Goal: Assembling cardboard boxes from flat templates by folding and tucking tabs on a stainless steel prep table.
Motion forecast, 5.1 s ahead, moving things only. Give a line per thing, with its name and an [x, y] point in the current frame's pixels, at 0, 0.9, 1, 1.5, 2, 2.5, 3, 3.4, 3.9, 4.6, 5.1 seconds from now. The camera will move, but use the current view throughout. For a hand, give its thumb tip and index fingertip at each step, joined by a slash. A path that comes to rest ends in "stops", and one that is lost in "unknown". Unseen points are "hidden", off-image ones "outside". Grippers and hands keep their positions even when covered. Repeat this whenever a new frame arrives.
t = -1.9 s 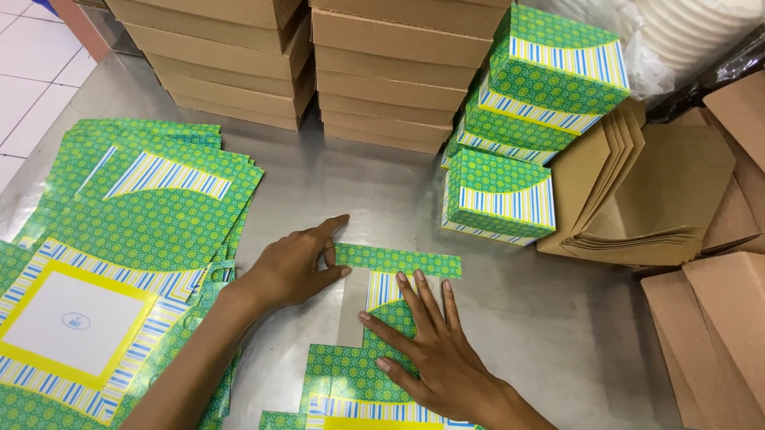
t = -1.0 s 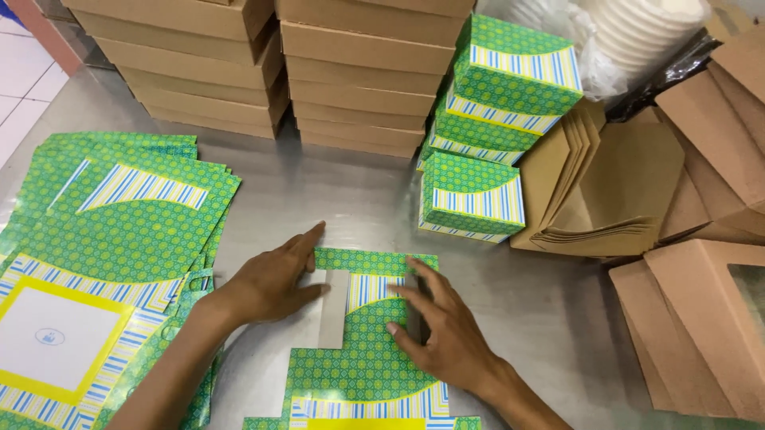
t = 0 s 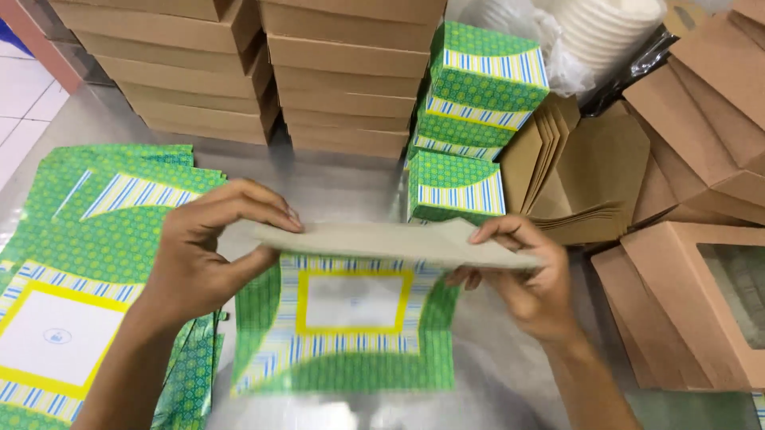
green patterned flat box template: [365, 275] [354, 356] [353, 356] [351, 352] [346, 352] [338, 334] [327, 312] [325, 321] [309, 331] [331, 329] [331, 330]
left hand: [279, 245]/[295, 232] outside outside/[339, 427] [331, 250]/[316, 214] [321, 285]/[301, 245] [310, 242]/[312, 222] [306, 203]/[305, 191] [313, 218]/[314, 211] [303, 215]/[307, 208] [364, 297]/[354, 288] [366, 316]/[359, 289]
right hand: [475, 268]/[476, 245] [440, 424]/outside [457, 415]/[423, 424] [437, 303]/[436, 290] [421, 299]/[422, 295] [408, 273]/[405, 257] [404, 293]/[399, 289] [402, 304]/[400, 298] [392, 313]/[392, 311] [387, 307]/[381, 308] [376, 300]/[383, 287]

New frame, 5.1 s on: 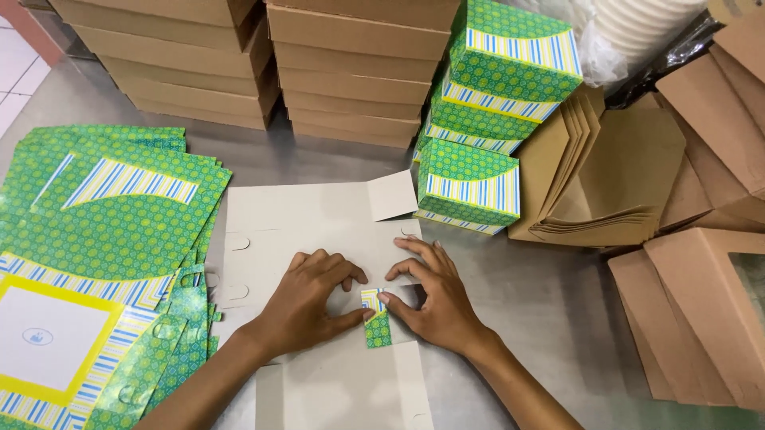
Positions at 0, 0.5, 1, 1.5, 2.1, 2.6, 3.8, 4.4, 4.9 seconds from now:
left hand: [370, 314]/[363, 286] [359, 314]/[362, 286] [359, 314]/[361, 286] [359, 314]/[362, 286] [359, 314]/[361, 286] [359, 315]/[361, 286] [317, 375]/[252, 322] [304, 364]/[306, 330] [292, 311]/[285, 294]
right hand: [380, 298]/[388, 284] [377, 311]/[383, 282] [381, 342]/[382, 282] [380, 300]/[381, 282] [382, 311]/[382, 282] [382, 344]/[381, 281] [360, 345]/[340, 334] [356, 354]/[308, 325] [345, 361]/[300, 342]

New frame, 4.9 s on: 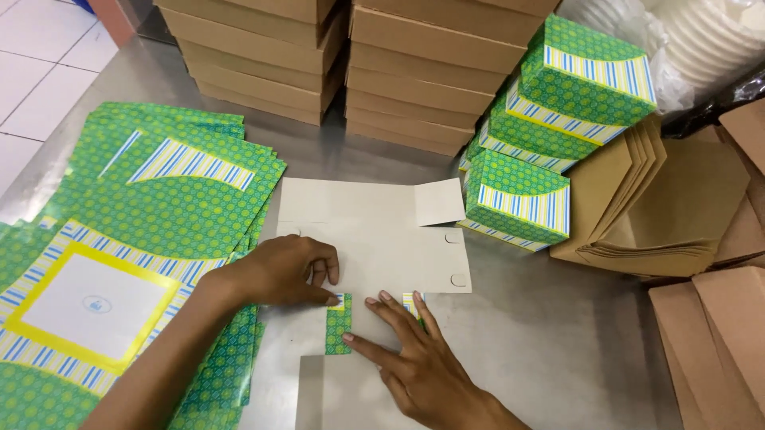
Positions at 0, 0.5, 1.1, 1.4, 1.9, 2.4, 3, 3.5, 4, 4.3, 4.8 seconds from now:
green patterned flat box template: [368, 325] [370, 321] [368, 324] [368, 323] [368, 324] [368, 324] [369, 323] [386, 328] [412, 312] [398, 329] [397, 319]
left hand: [336, 306]/[329, 288] [331, 330]/[335, 281] [333, 363]/[341, 284] [330, 341]/[341, 284] [332, 302]/[341, 282] [331, 321]/[344, 282] [333, 348]/[348, 284] [324, 326]/[330, 316] [320, 274]/[319, 290] [298, 293]/[323, 263] [339, 290]/[322, 296]
right hand: [384, 361]/[344, 338] [386, 362]/[346, 337] [383, 363]/[347, 337] [384, 361]/[347, 336] [382, 359]/[347, 336] [382, 360]/[347, 337] [387, 358]/[365, 325] [461, 316]/[449, 317] [486, 301]/[478, 280] [493, 302]/[490, 272] [456, 312]/[468, 325]

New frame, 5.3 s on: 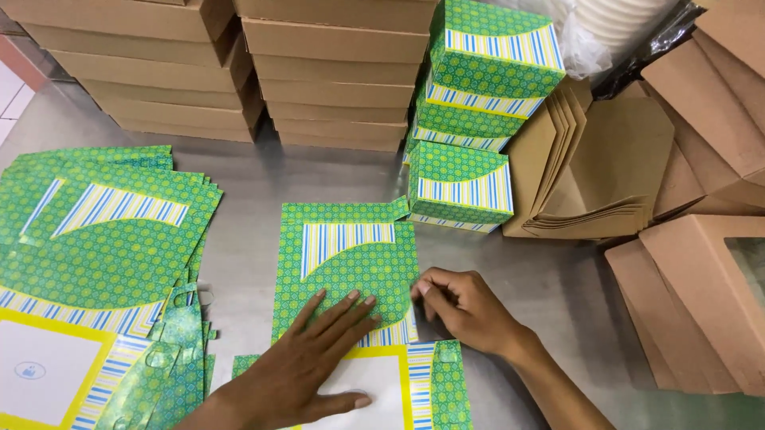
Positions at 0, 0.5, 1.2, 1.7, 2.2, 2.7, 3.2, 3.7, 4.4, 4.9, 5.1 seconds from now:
green patterned flat box template: [349, 332] [344, 332] [343, 329] [345, 330] [347, 329] [339, 343] [338, 348] [343, 333] [348, 335] stops
left hand: [371, 399]/[381, 317] [372, 401]/[389, 324] [371, 401]/[389, 324] [370, 402]/[388, 326] [365, 398]/[386, 328] [273, 265]/[265, 224] [299, 297]/[271, 236] [289, 276]/[272, 221] [288, 348]/[302, 262] [305, 328]/[313, 284] [300, 313]/[300, 275]
right hand: [417, 288]/[415, 305] [397, 288]/[393, 271] [394, 338]/[387, 269] [394, 323]/[385, 268] [393, 289]/[387, 269] [388, 339]/[376, 277] [384, 346]/[369, 285] [380, 329]/[380, 269] [375, 334]/[369, 330] [347, 381]/[327, 345] [347, 380]/[325, 344]

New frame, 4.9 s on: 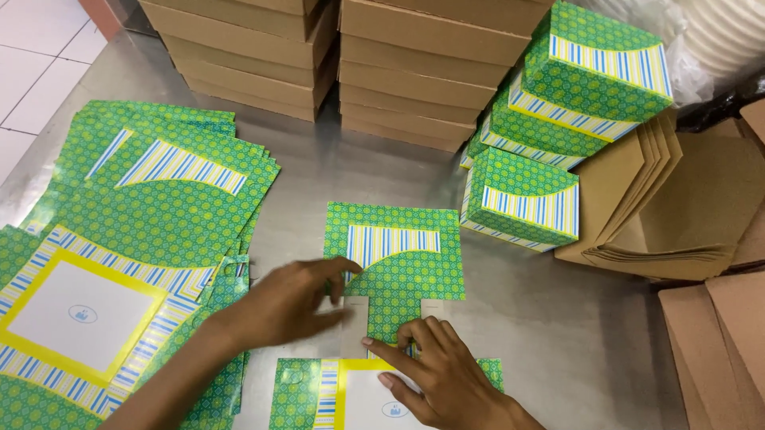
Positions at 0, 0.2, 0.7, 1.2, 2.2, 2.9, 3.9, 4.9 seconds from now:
green patterned flat box template: [393, 332] [393, 332] [392, 333] [392, 333] [392, 333] [392, 333] [408, 339] [399, 314]
left hand: [348, 319]/[361, 276] [344, 303]/[348, 264] [344, 354]/[353, 257] [351, 335]/[357, 258] [349, 346]/[356, 255] [352, 320]/[356, 257] [328, 322]/[337, 312] [336, 326]/[325, 314]
right hand: [384, 379]/[367, 339] [384, 378]/[367, 338] [383, 377]/[366, 339] [384, 377]/[366, 340] [384, 376]/[367, 340] [384, 376]/[367, 341] [489, 315]/[476, 317] [466, 328]/[497, 344]

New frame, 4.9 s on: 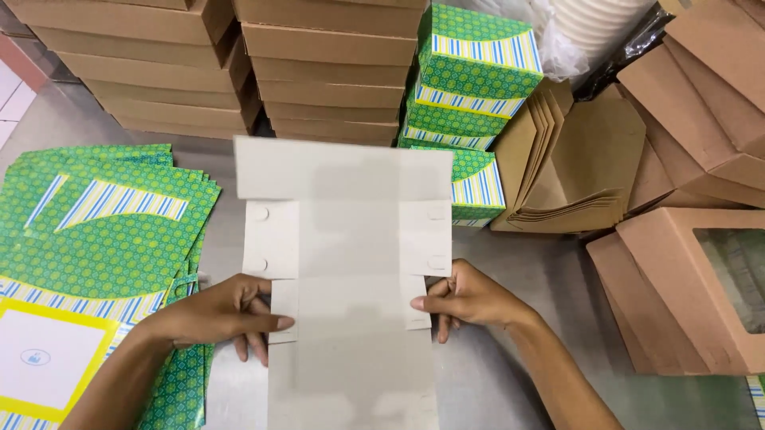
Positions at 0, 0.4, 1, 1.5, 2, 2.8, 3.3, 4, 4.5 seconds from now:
green patterned flat box template: [349, 305] [345, 331] [345, 367] stops
left hand: [290, 327]/[280, 318] [303, 320]/[261, 334] [346, 372]/[366, 305] [349, 377]/[362, 288] [351, 378]/[368, 306] [352, 375]/[374, 327] stops
right hand: [414, 307]/[442, 316] [427, 269]/[431, 279] [434, 323]/[451, 326] [405, 320]/[389, 309] [390, 289]/[394, 286] [385, 316]/[397, 281] [393, 360]/[400, 283] [385, 290]/[402, 279] [385, 302]/[397, 284]

